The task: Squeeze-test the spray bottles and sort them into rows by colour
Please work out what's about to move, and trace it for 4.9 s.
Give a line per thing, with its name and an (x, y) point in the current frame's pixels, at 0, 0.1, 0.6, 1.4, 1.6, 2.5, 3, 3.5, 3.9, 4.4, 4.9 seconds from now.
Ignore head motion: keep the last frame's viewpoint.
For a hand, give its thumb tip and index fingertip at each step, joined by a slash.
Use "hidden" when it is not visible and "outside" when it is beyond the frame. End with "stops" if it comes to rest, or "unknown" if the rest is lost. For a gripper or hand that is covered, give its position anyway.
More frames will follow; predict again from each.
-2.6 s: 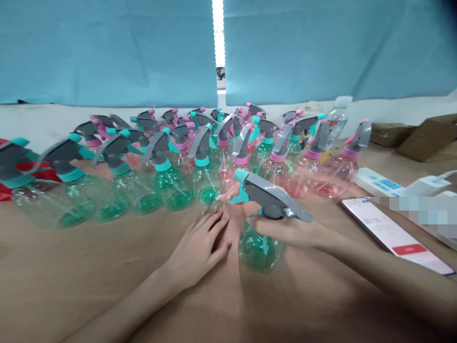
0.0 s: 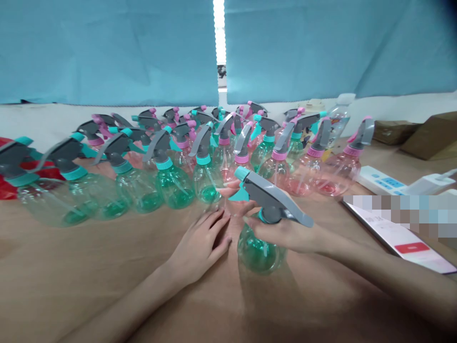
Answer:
right hand: (244, 222)/(223, 191) (244, 222)/(223, 191) (244, 226)/(225, 193) (257, 227)/(256, 223) (257, 225)/(247, 219) (243, 224)/(226, 196) (247, 222)/(233, 206) (247, 222)/(242, 220) (251, 226)/(231, 215) (257, 224)/(270, 230) (255, 221)/(249, 216)

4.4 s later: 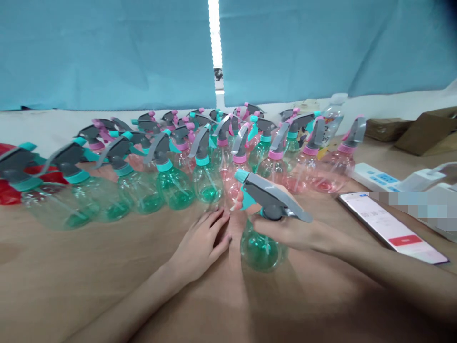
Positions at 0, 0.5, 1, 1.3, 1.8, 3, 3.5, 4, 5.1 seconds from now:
green spray bottle with grey and teal trigger: (264, 230) (263, 228) (263, 230) (262, 229) (262, 230) (263, 232) (227, 252) outside hidden
green spray bottle with grey and teal trigger: (45, 196) (45, 196) (45, 196) (45, 196) (45, 196) (45, 196) (45, 196) (45, 196) (58, 213)
left hand: (230, 236)/(232, 216) (229, 235)/(231, 218) (229, 236)/(231, 219) (229, 235)/(231, 219) (229, 235)/(231, 218) (228, 234)/(231, 219) (222, 288)/(217, 232) unknown
right hand: (254, 220)/(266, 225) (253, 218)/(247, 212) (249, 217)/(232, 203) (252, 221)/(228, 199) (248, 220)/(233, 204) (254, 223)/(249, 215) (216, 236)/(192, 210) outside outside/(24, 198)

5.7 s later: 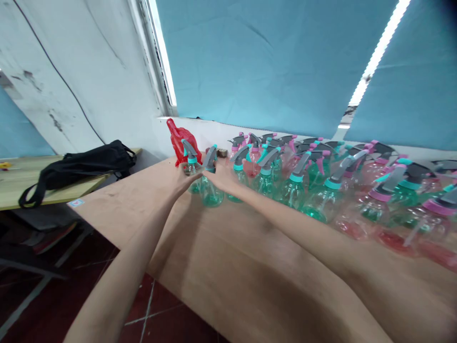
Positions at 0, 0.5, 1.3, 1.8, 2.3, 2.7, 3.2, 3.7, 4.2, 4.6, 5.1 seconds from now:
green spray bottle with grey and teal trigger: (211, 182) (232, 208) (416, 285) (419, 269) (434, 260) (446, 262) (445, 261) (431, 259) stops
right hand: (203, 171)/(207, 167) (228, 201)/(229, 197) (440, 272)/(412, 232) (431, 240)/(412, 216) (420, 225)/(417, 217) (424, 226)/(426, 222) (423, 224)/(449, 232) (412, 241)/(411, 212) (417, 242)/(404, 212) (421, 242)/(408, 212) (423, 243)/(411, 213)

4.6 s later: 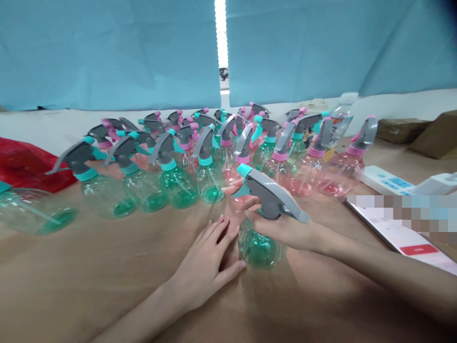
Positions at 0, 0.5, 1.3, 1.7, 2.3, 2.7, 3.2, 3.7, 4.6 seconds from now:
right hand: (249, 216)/(234, 192) (250, 217)/(234, 192) (251, 218)/(236, 196) (257, 218)/(248, 197) (255, 215)/(247, 201) (254, 217)/(238, 195) (254, 217)/(232, 195) (251, 216)/(238, 196) (251, 216)/(236, 196)

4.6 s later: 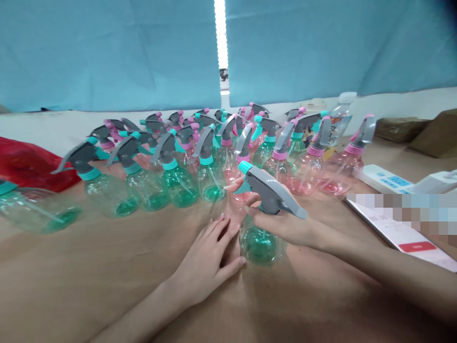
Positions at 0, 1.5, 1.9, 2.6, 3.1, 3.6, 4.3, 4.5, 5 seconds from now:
right hand: (251, 213)/(237, 194) (258, 219)/(274, 220) (257, 218)/(232, 197) (257, 217)/(237, 204) (257, 218)/(242, 211) (255, 216)/(250, 214) (259, 218)/(263, 221) (261, 218)/(279, 219) (262, 218)/(275, 220)

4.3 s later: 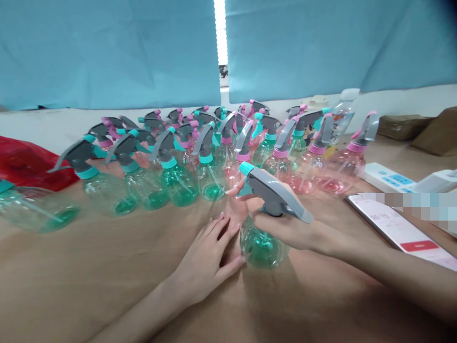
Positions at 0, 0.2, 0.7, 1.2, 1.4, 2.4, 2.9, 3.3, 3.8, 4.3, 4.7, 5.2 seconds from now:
green spray bottle with grey and teal trigger: (264, 225) (265, 226) (266, 226) (263, 226) (264, 225) (264, 226) (265, 226) (264, 229) (265, 229) (265, 230) (236, 243) (79, 277)
left hand: (243, 259)/(241, 225) (243, 259)/(241, 225) (243, 258)/(242, 227) (243, 259)/(241, 226) (243, 259)/(242, 225) (243, 259)/(241, 225) (242, 259)/(241, 225) (243, 260)/(240, 227) (242, 259)/(240, 228) (248, 268)/(245, 225) (248, 282)/(226, 229) (111, 284)/(77, 258)
right hand: (259, 217)/(264, 220) (261, 217)/(281, 219) (262, 217)/(276, 220) (254, 216)/(240, 193) (253, 217)/(239, 192) (257, 216)/(238, 192) (257, 216)/(253, 217) (259, 215)/(257, 217) (259, 215)/(237, 202) (255, 214)/(234, 185) (226, 224)/(217, 191) (14, 312)/(60, 220)

